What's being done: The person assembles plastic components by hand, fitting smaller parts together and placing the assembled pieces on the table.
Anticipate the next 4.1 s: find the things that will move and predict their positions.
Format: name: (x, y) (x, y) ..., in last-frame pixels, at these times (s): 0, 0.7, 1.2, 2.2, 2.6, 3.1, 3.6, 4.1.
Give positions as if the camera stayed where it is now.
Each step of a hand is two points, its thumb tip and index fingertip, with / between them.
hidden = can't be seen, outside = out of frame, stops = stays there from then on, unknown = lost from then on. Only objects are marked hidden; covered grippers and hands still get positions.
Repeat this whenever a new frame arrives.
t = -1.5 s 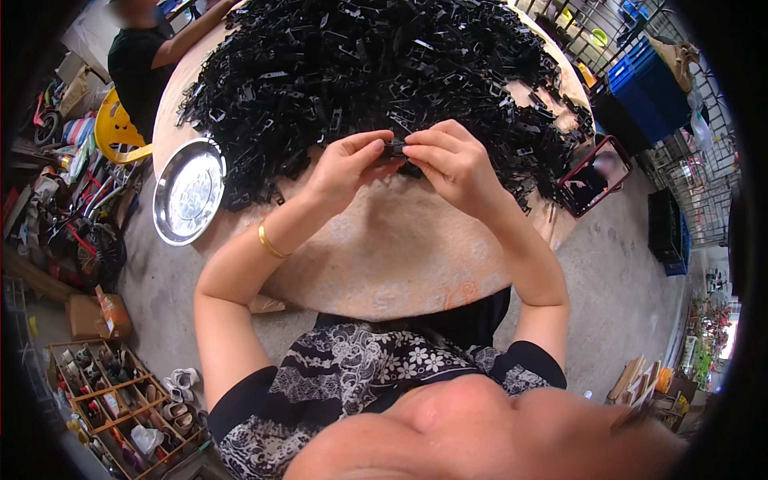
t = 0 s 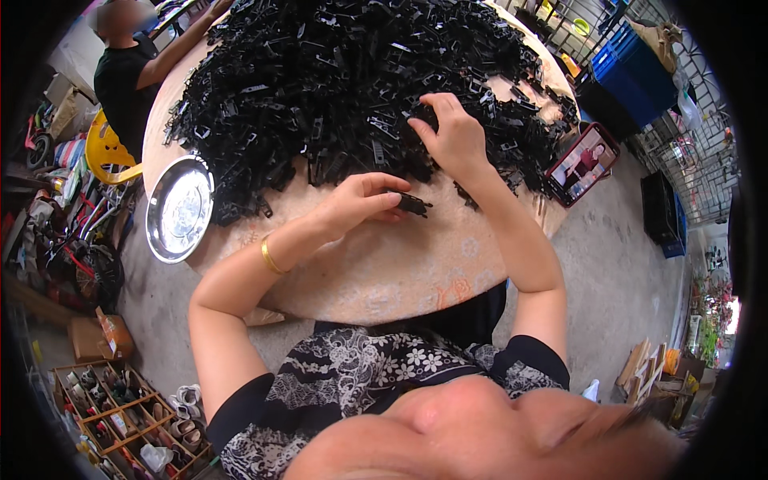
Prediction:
black plastic buckle body: (412, 204) (380, 148) (376, 141) (406, 181) (410, 257) stops
small black plastic clip: (427, 116) (400, 120) (382, 130) hidden hidden hidden hidden hidden
left hand: (399, 198)/(407, 188) (363, 147)/(377, 137) (360, 147)/(365, 128) (397, 188)/(407, 165) (393, 196)/(403, 184) (312, 146)/(316, 126) (377, 83)/(388, 72) (386, 66)/(382, 53)
right hand: (413, 121)/(424, 107) (409, 124)/(406, 100) (397, 146)/(395, 128) (430, 115)/(416, 125) (398, 169)/(398, 148) (402, 149)/(400, 140) (410, 133)/(405, 120) (424, 117)/(422, 103)

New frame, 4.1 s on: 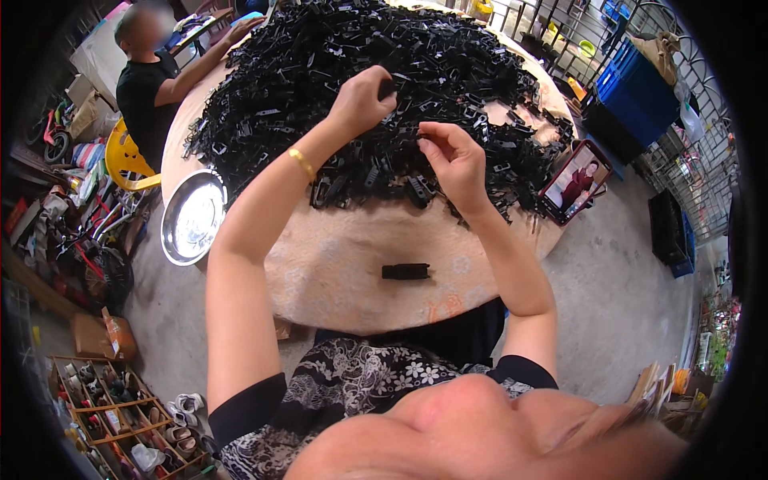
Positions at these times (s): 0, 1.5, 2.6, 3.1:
black plastic buckle body: (386, 88) (384, 161) (388, 168) (380, 168)
left hand: (388, 94)/(384, 82) (370, 156)/(381, 148) (384, 176)/(390, 157) (380, 173)/(385, 155)
right hand: (420, 141)/(418, 128) (402, 162)/(400, 154) (412, 156)/(408, 151) (398, 167)/(400, 157)

